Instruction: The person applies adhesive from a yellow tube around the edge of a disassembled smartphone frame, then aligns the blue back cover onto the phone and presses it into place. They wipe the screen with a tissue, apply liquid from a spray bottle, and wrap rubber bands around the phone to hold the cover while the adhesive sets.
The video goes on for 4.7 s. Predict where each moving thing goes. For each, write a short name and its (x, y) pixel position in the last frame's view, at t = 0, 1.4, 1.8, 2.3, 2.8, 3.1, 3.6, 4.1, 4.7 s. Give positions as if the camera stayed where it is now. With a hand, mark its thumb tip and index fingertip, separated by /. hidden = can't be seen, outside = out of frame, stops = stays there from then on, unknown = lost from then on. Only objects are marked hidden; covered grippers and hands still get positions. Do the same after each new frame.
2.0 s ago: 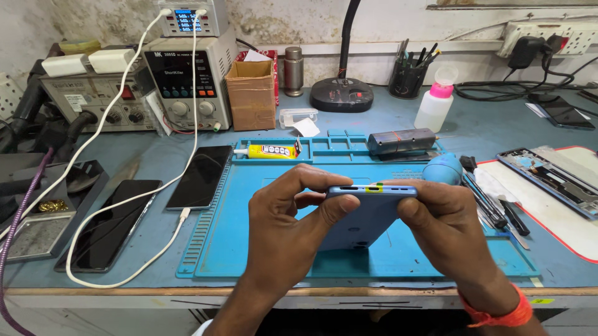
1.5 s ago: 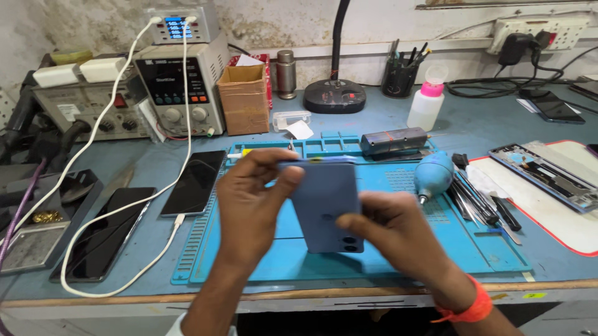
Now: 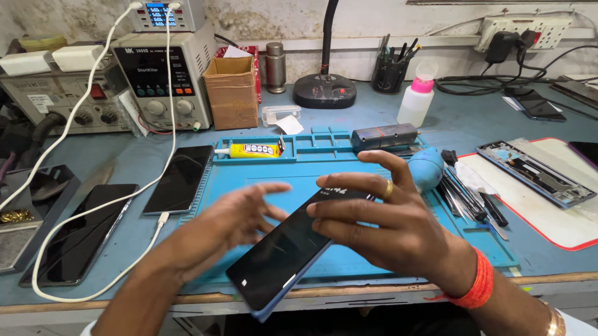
blue smartphone: (292, 250) (292, 216) (293, 213) (294, 214) (297, 206) (310, 207) stops
white tissue: (472, 176) (468, 88) (432, 60) (429, 67) (426, 49) (364, 167) (317, 211) (301, 204) (307, 203)
left hand: (263, 186)/(290, 190) (282, 209)/(286, 184) (283, 212)/(286, 191) (287, 203)/(287, 184) (290, 202)/(280, 174) (302, 207)/(294, 167) (267, 198)/(315, 183) (269, 199)/(314, 191) (258, 197)/(322, 180)
right hand: (324, 231)/(318, 227) (469, 82)/(467, 76) (426, 65)/(422, 56) (419, 84)/(415, 70) (428, 42)/(427, 37) (383, 153)/(372, 153) (325, 289)/(316, 209) (319, 306)/(305, 211) (295, 302)/(294, 190)

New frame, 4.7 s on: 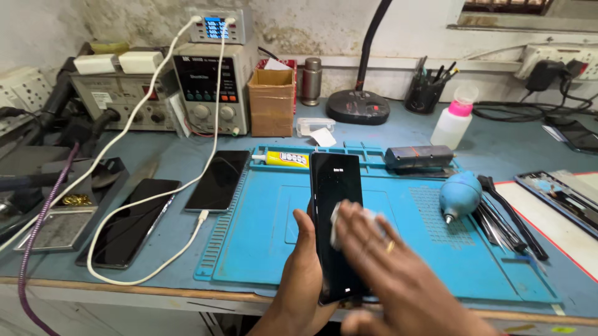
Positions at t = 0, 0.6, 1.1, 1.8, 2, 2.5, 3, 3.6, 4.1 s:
blue smartphone: (338, 227) (364, 242) (353, 238) (317, 220) (310, 212) (316, 214) (327, 212) (340, 221) (357, 196)
white tissue: (348, 224) (367, 170) (363, 190) (342, 261) (338, 275) (334, 229) (349, 199) (343, 233) (384, 201)
left hand: (295, 212)/(355, 200) (316, 232)/(356, 209) (313, 214)/(370, 215) (273, 204)/(327, 196) (269, 203)/(322, 190) (278, 205)/(344, 186) (293, 216)/(339, 198) (297, 213)/(363, 202) (376, 235)/(353, 178)
right hand: (327, 316)/(333, 209) (353, 268)/(365, 173) (356, 288)/(359, 200) (365, 300)/(338, 262) (355, 307)/(334, 271) (327, 330)/(332, 239) (332, 295)/(351, 204) (336, 285)/(316, 224) (362, 210)/(377, 180)

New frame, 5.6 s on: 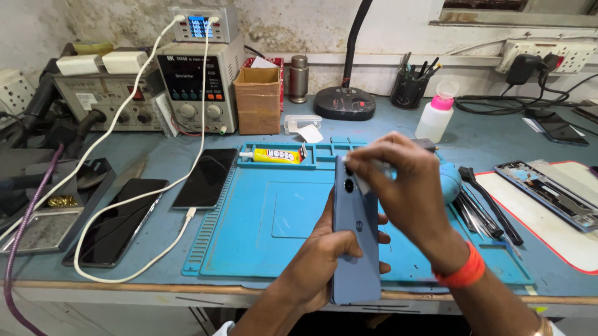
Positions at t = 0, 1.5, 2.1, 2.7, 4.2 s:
blue smartphone: (356, 231) (356, 232) (326, 214) (326, 212) (288, 210)
white tissue: (363, 177) (355, 164) (358, 176) (350, 165) (326, 256)
left hand: (353, 248)/(358, 181) (361, 230)/(359, 176) (332, 204)/(331, 189) (331, 203)/(326, 188) (288, 196)/(306, 178)
right hand: (350, 167)/(348, 155) (362, 170)/(357, 153) (349, 172)/(349, 162) (342, 168)/(344, 158) (334, 267)/(328, 258)

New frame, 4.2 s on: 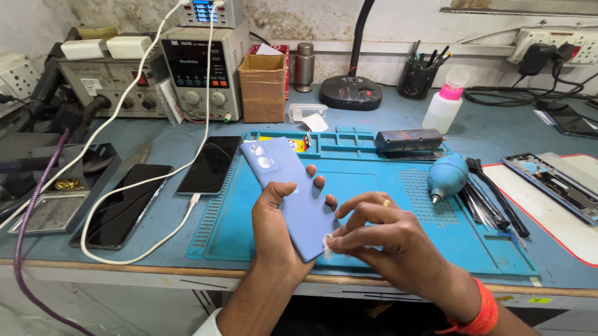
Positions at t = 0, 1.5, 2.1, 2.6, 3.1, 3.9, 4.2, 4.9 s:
blue smartphone: (292, 198) (326, 201) (328, 199) (321, 193) (311, 182) (332, 184) (329, 192) (290, 158)
white tissue: (329, 245) (332, 189) (327, 151) (366, 142) (394, 168) stops
left hand: (291, 184)/(310, 167) (308, 175)/(320, 151) (308, 173)/(323, 156) (316, 183)/(326, 142) (293, 170)/(320, 138) (295, 181)/(288, 146) (298, 197)/(297, 183) (279, 173)/(269, 130)
right hand: (337, 256)/(331, 246) (320, 193)/(316, 180) (317, 153)/(317, 140) (348, 135)/(348, 128) (394, 137)/(401, 120) (358, 187)/(355, 180) (357, 200)/(355, 185) (353, 161)/(336, 162)

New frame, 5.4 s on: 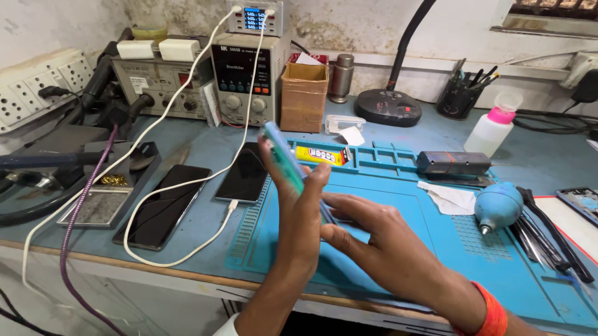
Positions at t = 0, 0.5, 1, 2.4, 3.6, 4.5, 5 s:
blue smartphone: (299, 175) (297, 195) (303, 211) (296, 214) (319, 223) (342, 231) (406, 320)
bunch of green and orange rubber bands: hidden hidden hidden (303, 67) (386, 228) stops
left hand: (319, 170)/(263, 141) (290, 184)/(323, 161) (300, 210)/(310, 184) (294, 203)/(302, 179) (318, 205)/(341, 196) (346, 217)/(355, 195) (403, 326)/(411, 251)
right hand: (318, 229)/(316, 191) (328, 189)/(328, 204) (309, 71)/(304, 72) (291, 62)/(292, 66) (405, 221)/(405, 212) (404, 216)/(410, 213) (444, 264)/(434, 252)

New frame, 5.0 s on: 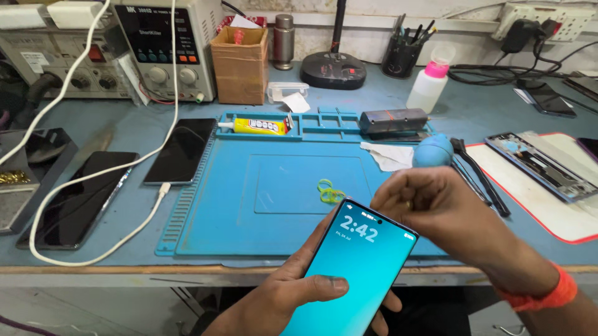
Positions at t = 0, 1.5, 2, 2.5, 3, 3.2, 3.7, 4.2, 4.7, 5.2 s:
blue smartphone: (348, 275) (332, 287) (303, 289) (332, 283) (339, 296) (324, 291) (335, 305) (337, 215) (305, 191) (292, 187)
single green rubber band: hidden (360, 243) (395, 239) (374, 293) (347, 299) (389, 285) (366, 309) (362, 201) (338, 163) (332, 159)
left hand: (340, 281)/(354, 211) (326, 302)/(362, 251) (293, 305)/(336, 246) (312, 320)/(383, 262) outside/(354, 287) (289, 333)/(342, 290) (312, 329)/(389, 295) (320, 240)/(351, 180) (329, 217)/(293, 146) (314, 213)/(292, 141)
right hand: (383, 219)/(375, 209) (386, 266)/(400, 273) (499, 210)/(488, 240) (415, 321)/(366, 245) outside/(408, 322) (470, 325)/(461, 321) (435, 241)/(381, 219) (369, 233)/(362, 191) (376, 192)/(380, 141) (352, 190)/(350, 153)

